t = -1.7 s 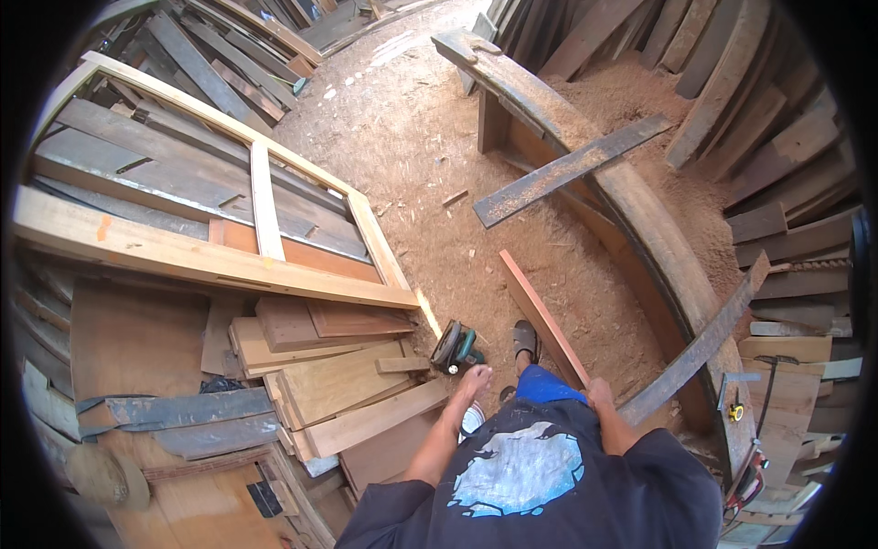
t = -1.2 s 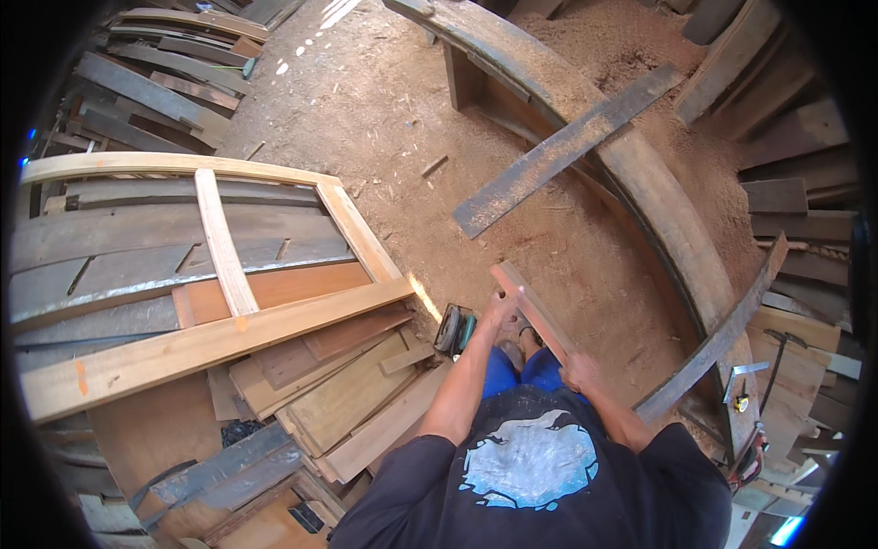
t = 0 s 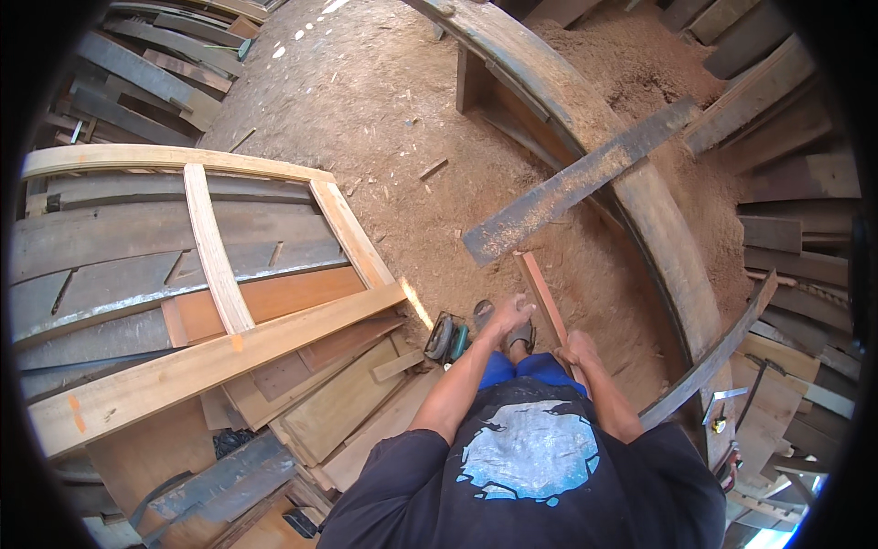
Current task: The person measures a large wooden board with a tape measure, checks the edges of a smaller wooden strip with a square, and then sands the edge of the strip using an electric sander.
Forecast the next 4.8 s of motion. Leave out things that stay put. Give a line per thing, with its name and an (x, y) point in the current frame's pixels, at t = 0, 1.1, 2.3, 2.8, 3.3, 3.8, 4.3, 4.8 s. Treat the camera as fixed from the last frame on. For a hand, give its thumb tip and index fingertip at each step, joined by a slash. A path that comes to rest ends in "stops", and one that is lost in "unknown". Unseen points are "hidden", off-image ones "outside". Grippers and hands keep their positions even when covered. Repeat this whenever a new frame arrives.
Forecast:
large reddish wooden board: (551, 313) (560, 339) (545, 289) (584, 369) (598, 403) (609, 422) (609, 406) (573, 363)
left hand: (533, 306)/(526, 303) (553, 311)/(543, 323) (530, 303)/(527, 301) (425, 257)/(422, 262) (433, 230)/(432, 235) (456, 219)/(454, 232) (447, 226)/(449, 243) (413, 254)/(410, 262)
right hand: (561, 352)/(570, 346) (563, 368)/(566, 364) (555, 318)/(569, 303) (552, 299)/(573, 293) (546, 307)/(569, 304) (564, 354)/(585, 355) (570, 340)/(594, 335) (554, 285)/(579, 277)

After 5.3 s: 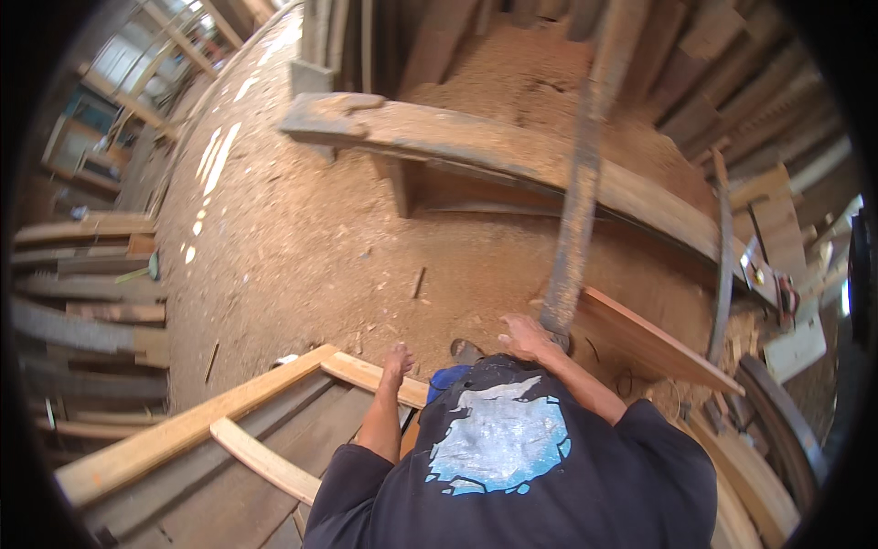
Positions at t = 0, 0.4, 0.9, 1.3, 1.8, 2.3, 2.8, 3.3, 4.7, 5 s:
short thick wooden block: hidden hidden hidden hidden hidden hidden hidden hidden (244, 473) (227, 464)
left hand: (401, 343)/(406, 347) (409, 391)/(418, 401) (387, 391)/(392, 398) (382, 359)/(392, 360) (334, 343)/(344, 342) (263, 346)/(268, 344) (246, 374)/(253, 370) (195, 492)/(210, 508) (188, 501)/(202, 505) (192, 502)/(203, 507)
right hand: (502, 340)/(505, 320) (482, 323)/(486, 315) (445, 262)/(453, 256) (406, 207)/(411, 209) (327, 232)/(334, 230) (267, 222)/(271, 220) (187, 287)/(186, 282) (206, 361)/(208, 363) (252, 470)/(257, 478) (227, 458)/(229, 469)

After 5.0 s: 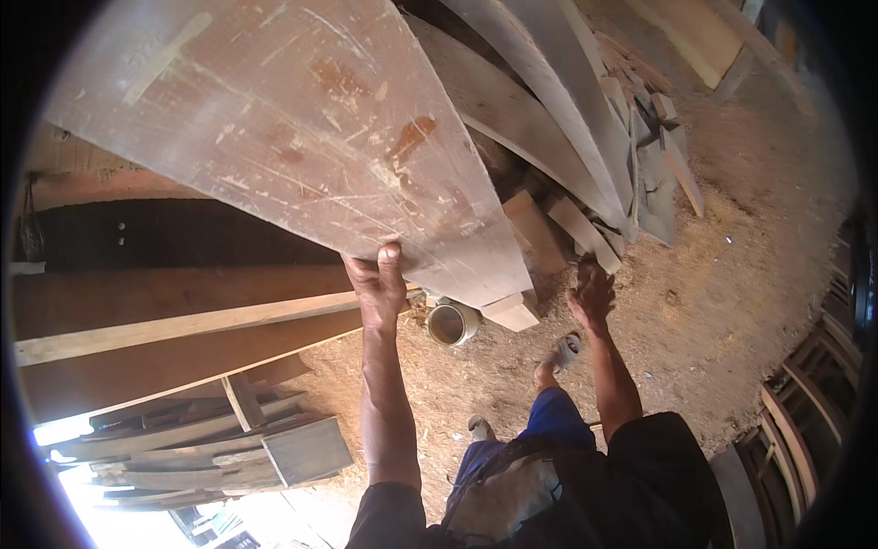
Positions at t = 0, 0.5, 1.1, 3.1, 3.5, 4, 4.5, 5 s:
short thick wooden block: (590, 281) (601, 298) (518, 385) (322, 313) (335, 272) (303, 257) (282, 244) (282, 244)
left hand: (393, 246)/(362, 224) (413, 263)/(386, 256) (480, 450)/(451, 425) (238, 348)/(247, 339) (237, 319)/(244, 313) (248, 319)/(255, 317) (241, 280)/(246, 280) (224, 246)/(225, 245)
right hand: (574, 291)/(597, 272) (619, 323)/(625, 305) (491, 443)/(493, 418) (269, 338)/(274, 310) (272, 291)/(283, 279) (252, 255)/(257, 240) (285, 240)/(293, 234) (258, 212)/(265, 210)

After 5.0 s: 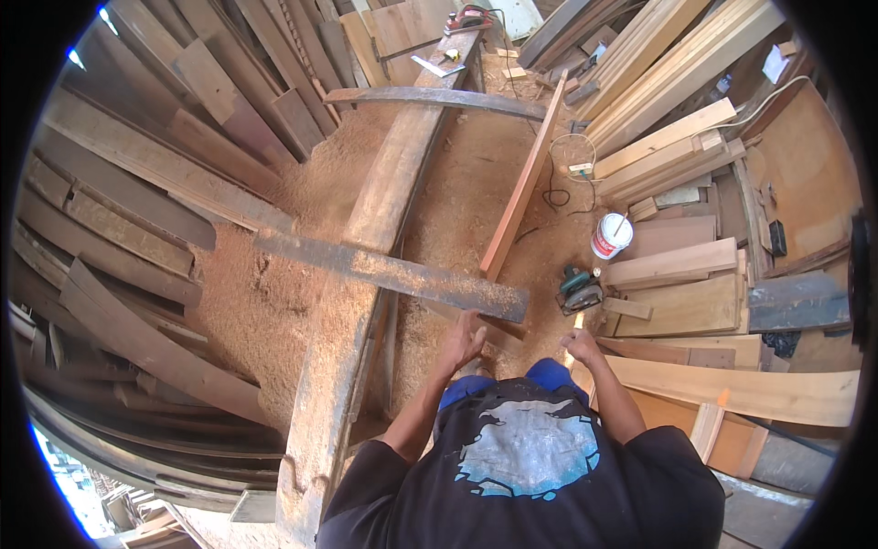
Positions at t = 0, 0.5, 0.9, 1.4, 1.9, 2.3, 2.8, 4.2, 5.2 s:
large reddish wooden board: (527, 181) (526, 185) (527, 182) (532, 186) (534, 195) (532, 184) (533, 184) (522, 204) (523, 215)
left hand: (482, 333)/(472, 316) (487, 289)/(472, 266) (495, 273)/(484, 265) (493, 275)/(489, 274) (495, 282)/(493, 280) (493, 248)/(492, 247) (496, 247)/(494, 245) (472, 255)/(466, 248) (489, 239)/(491, 232)
right hand: (560, 342)/(564, 344) (547, 304)/(552, 304) (555, 255)/(558, 252) (543, 214)/(536, 189) (527, 206)/(526, 209) (527, 173)/(525, 177) (531, 171)/(527, 175) (504, 206)/(505, 208) (530, 178)/(530, 178)

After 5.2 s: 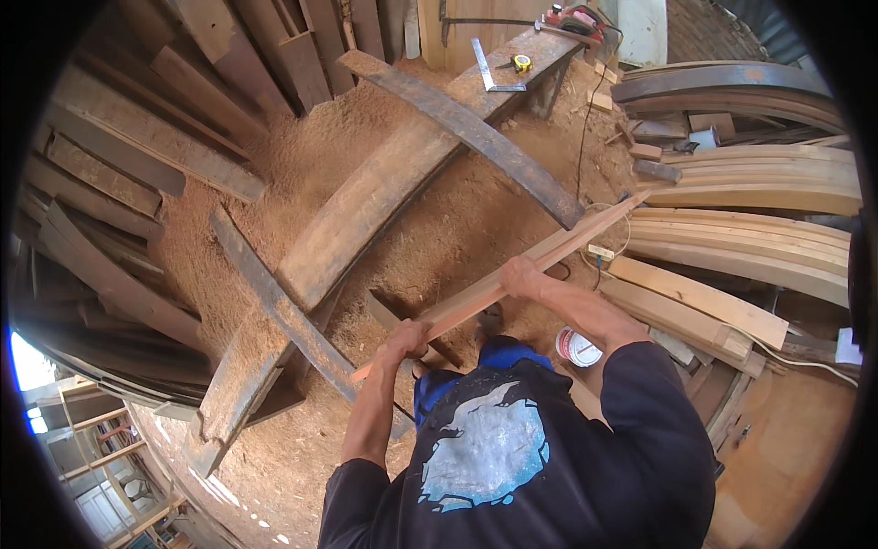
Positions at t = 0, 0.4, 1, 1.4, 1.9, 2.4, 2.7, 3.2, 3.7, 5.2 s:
large reddish wooden board: (505, 281) (500, 277) (507, 272) (518, 266) (551, 252) (581, 235) (579, 232) (602, 224) (583, 222) (545, 260)
left hand: (419, 341)/(431, 329) (417, 337)/(423, 320) (422, 333)/(415, 330) (419, 331)/(413, 327) (459, 307)/(473, 279) (550, 261)/(559, 231) (577, 249)/(577, 215) (595, 224)/(589, 197) (592, 227)/(586, 219) (615, 219)/(606, 227)
right hand: (513, 286)/(514, 283) (513, 281)/(509, 276) (498, 313)/(496, 289) (524, 344)/(528, 342) (541, 318)/(544, 316) (579, 313)/(576, 317) (629, 337)/(626, 342) (629, 337)/(628, 338) (688, 206)/(683, 210) (613, 101)/(608, 102)

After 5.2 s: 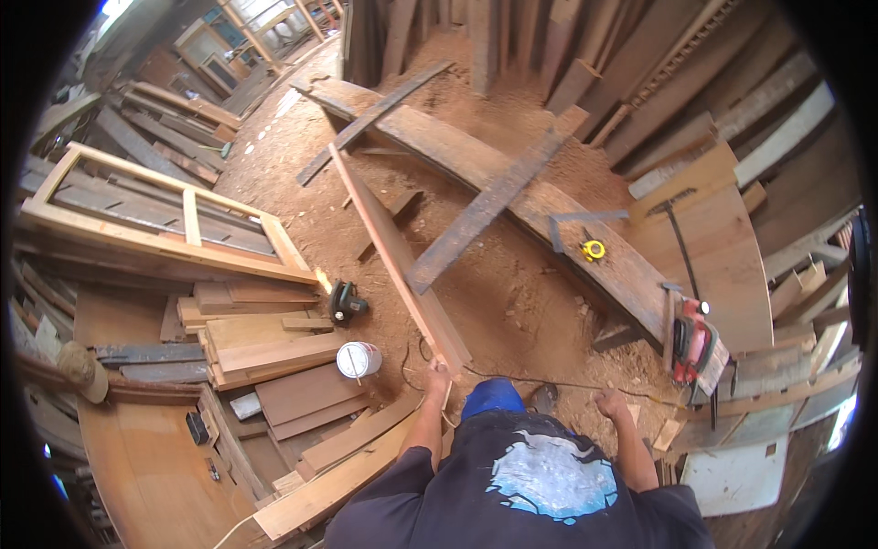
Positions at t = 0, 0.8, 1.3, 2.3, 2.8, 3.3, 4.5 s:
large reddish wooden board: (401, 268) (397, 253) (402, 264) (402, 281) (411, 281) (418, 298) (423, 314)
metal try square: (573, 220) (573, 220) (573, 220) (573, 220) (573, 220) (585, 217) (401, 319)
left hand: (442, 360)/(438, 353) (456, 363)/(453, 359) (460, 369)/(455, 362) (445, 376)/(447, 378) (457, 368)/(433, 348) (450, 362)/(461, 358) (461, 358)/(438, 350)
right hand: (596, 397)/(598, 396) (543, 373)/(547, 372) (529, 350)/(533, 347) (554, 345)/(559, 337) (558, 230)/(576, 210) (582, 215)/(597, 207) (430, 301)/(429, 298)

